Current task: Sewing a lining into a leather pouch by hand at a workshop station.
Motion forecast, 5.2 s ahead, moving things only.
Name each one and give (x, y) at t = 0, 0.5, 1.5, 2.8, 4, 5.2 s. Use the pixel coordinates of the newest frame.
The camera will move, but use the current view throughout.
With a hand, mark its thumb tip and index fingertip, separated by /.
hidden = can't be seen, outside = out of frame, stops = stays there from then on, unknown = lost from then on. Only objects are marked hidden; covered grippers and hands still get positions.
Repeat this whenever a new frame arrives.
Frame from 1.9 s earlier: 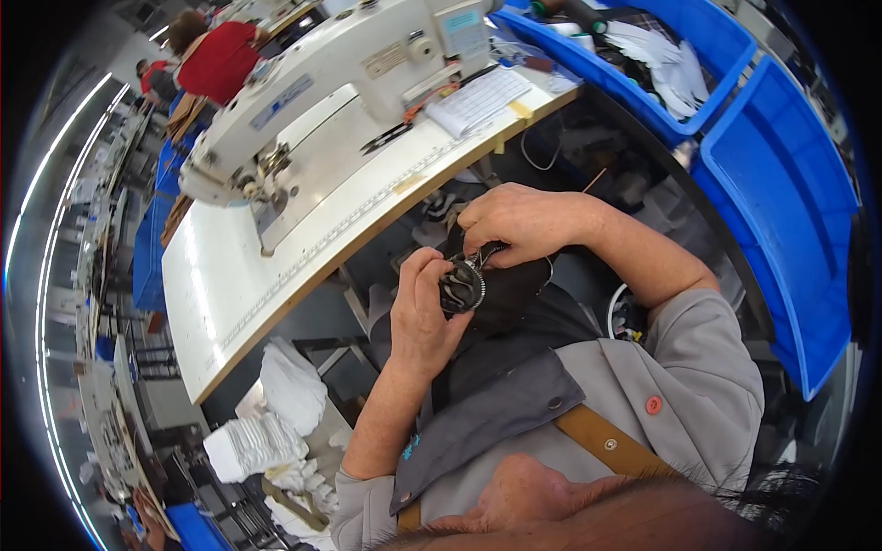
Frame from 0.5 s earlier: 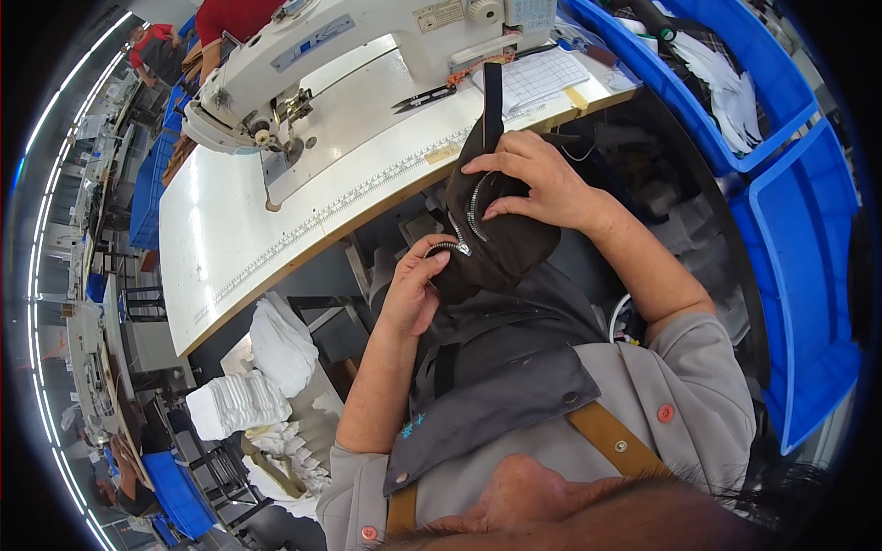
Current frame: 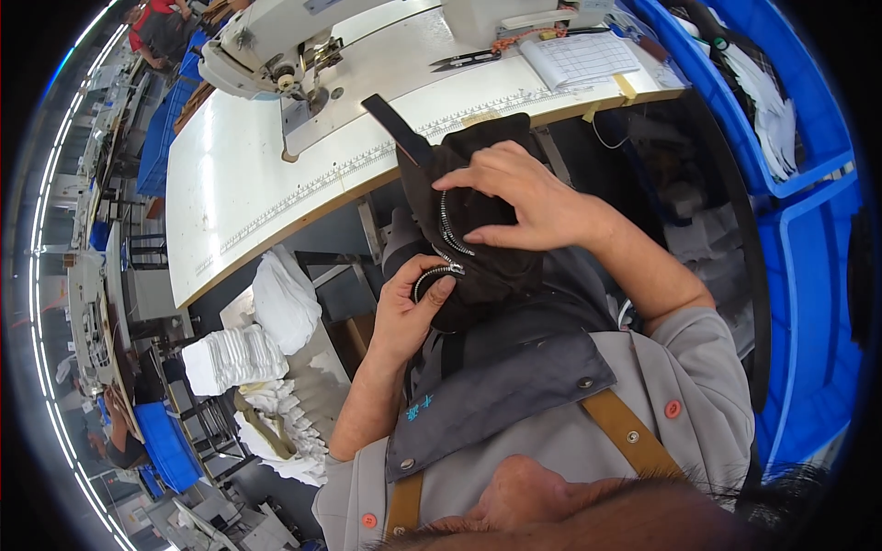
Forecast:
dark brown zippered pouch with plaid lining: (471, 223) (484, 211) (487, 204) (474, 227) (488, 207) (486, 206)
metal hand-sewing needle: (567, 195) (520, 246) (533, 252) (459, 242) hidden hidden
left hand: (455, 283)/(450, 266) (461, 281)/(456, 274) (476, 271)/(468, 269) (471, 272)/(463, 255) (473, 272)/(465, 260) (473, 273)/(467, 263)
right hand: (479, 242)/(452, 191) (513, 289)/(517, 242) (532, 270)/(529, 240) (477, 249)/(460, 228) unknown

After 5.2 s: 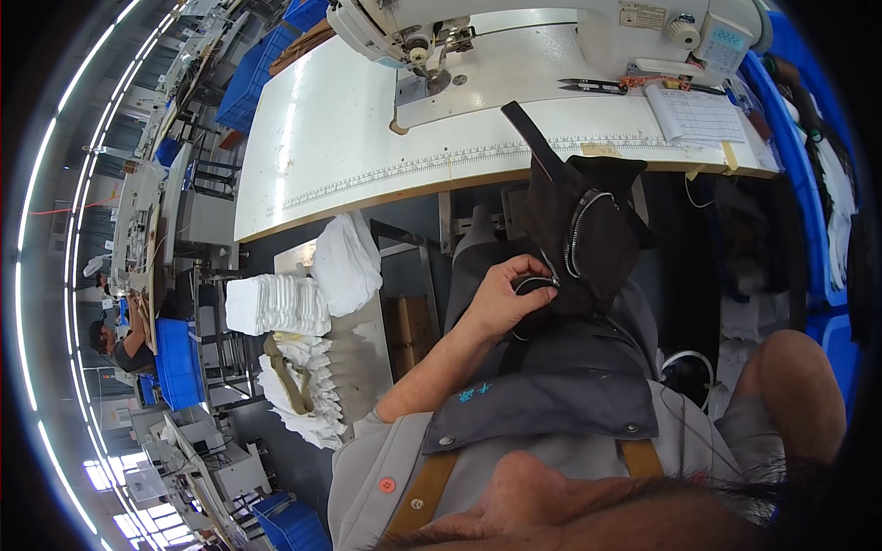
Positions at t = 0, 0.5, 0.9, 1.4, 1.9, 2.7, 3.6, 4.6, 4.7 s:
metal hand-sewing needle: hidden hidden hidden hidden (580, 298) (562, 294) stops
left hand: (553, 294)/(550, 283) (555, 295)/(550, 284) (552, 294)/(548, 281) (546, 299)/(545, 279) (539, 297)/(543, 278) (544, 291)/(547, 280) (541, 289)/(547, 277) (546, 280)/(548, 290) (541, 279)/(545, 288)

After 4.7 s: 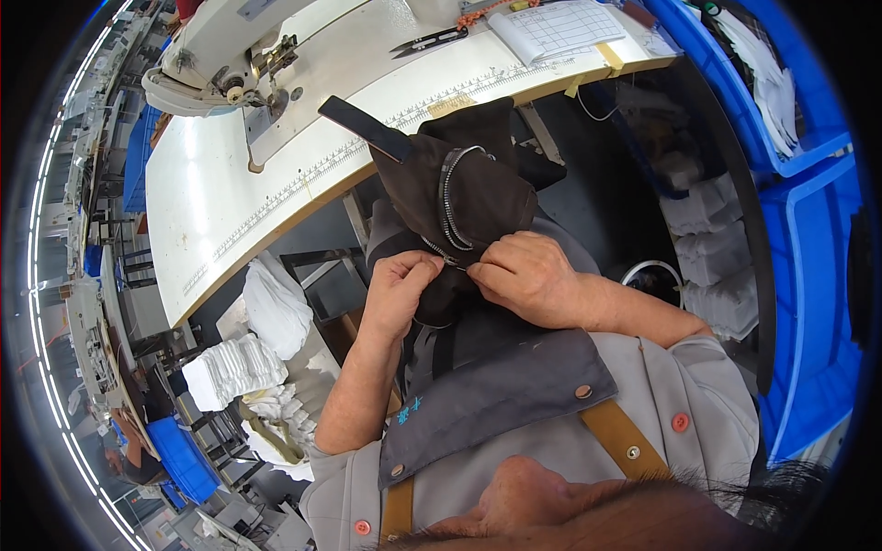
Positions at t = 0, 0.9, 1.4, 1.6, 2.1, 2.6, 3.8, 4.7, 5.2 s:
dark brown zippered pouch with plaid lining: (455, 193) (453, 197) (468, 233) (462, 259) (437, 252) (423, 250) (381, 269) (358, 378) (368, 384)
metal hand-sewing needle: (462, 267) (495, 193) hidden hidden hidden hidden hidden hidden hidden
left hand: (437, 261)/(447, 269) (450, 272)/(447, 269) (434, 266)/(419, 256) (411, 259)/(408, 242) (406, 262)/(398, 256) (417, 305)/(403, 311) (344, 266)/(339, 270) (330, 403)/(322, 393) (366, 385)/(352, 369)
right hand: (486, 280)/(484, 274) (527, 201)/(527, 194) (391, 188)/(397, 174) (464, 201)/(460, 185) (461, 238)/(466, 233) (444, 251)/(449, 248) (389, 266)/(386, 261) (550, 85)/(507, 84) (345, 359)/(349, 355)

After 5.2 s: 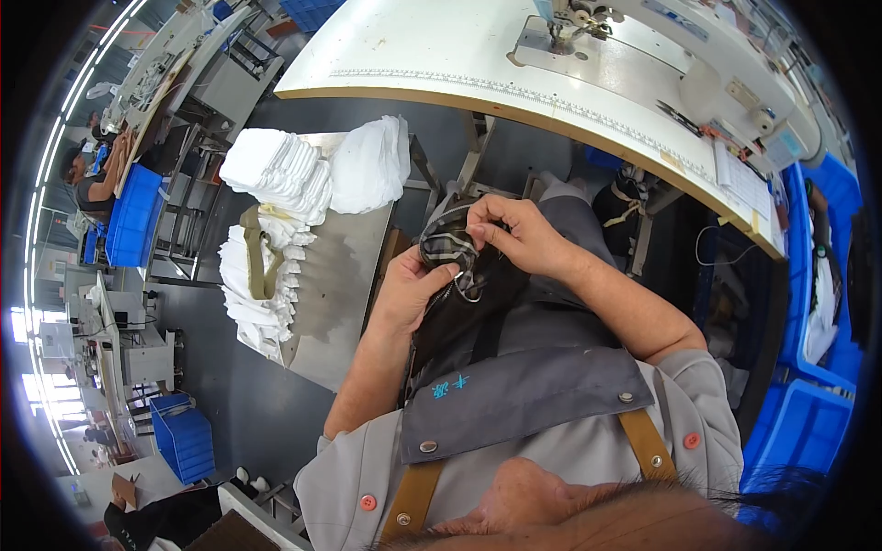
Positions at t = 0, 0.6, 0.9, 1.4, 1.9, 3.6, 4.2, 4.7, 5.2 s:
dark brown zippered pouch with plaid lining: (462, 269) (459, 270) (476, 267) (449, 259) (450, 250) (462, 239) stops
left hand: (455, 269)/(454, 247) (456, 271)/(443, 240) (488, 281)/(482, 246) (453, 273)/(446, 244) (455, 268)/(447, 238) stops
right hand: (474, 230)/(475, 231) (454, 241)/(454, 235) (490, 247)/(491, 242) (453, 241)/(453, 237) (456, 234)/(456, 232) (491, 255)/(492, 245) (486, 250)/(489, 242) stops

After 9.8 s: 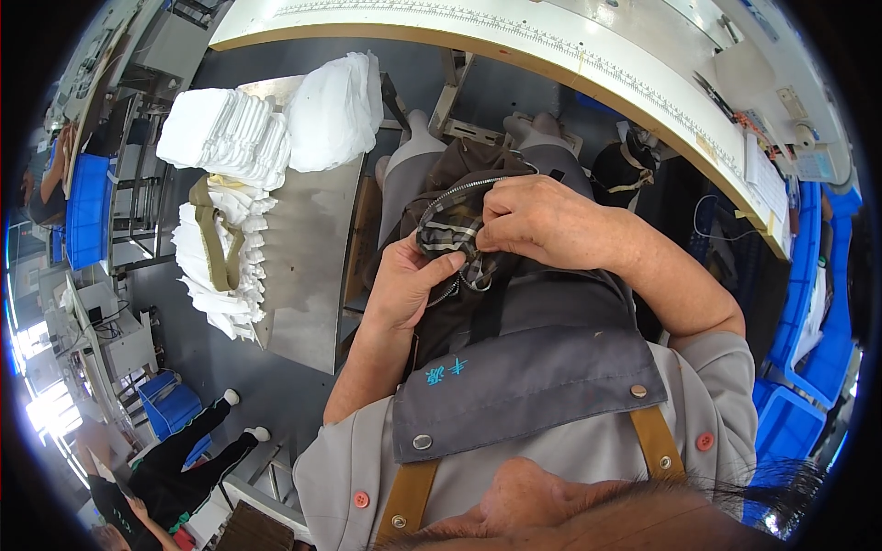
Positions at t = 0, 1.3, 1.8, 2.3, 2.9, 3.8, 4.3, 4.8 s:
dark brown zippered pouch with plaid lining: (459, 231) (458, 224) (462, 223) (462, 226) (454, 218) (457, 218) (454, 218) (460, 212)
left hand: (458, 259)/(458, 231) (421, 235)/(421, 242) (422, 230)/(430, 216) (443, 250)/(442, 233) (434, 243)/(439, 226) stops
right hand: (495, 253)/(491, 245) (486, 233)/(481, 226) (471, 212)/(471, 213) (462, 207)/(461, 207) (482, 236)/(480, 227) (482, 251)/(486, 240) (476, 253)/(485, 243) (497, 241)/(504, 233)

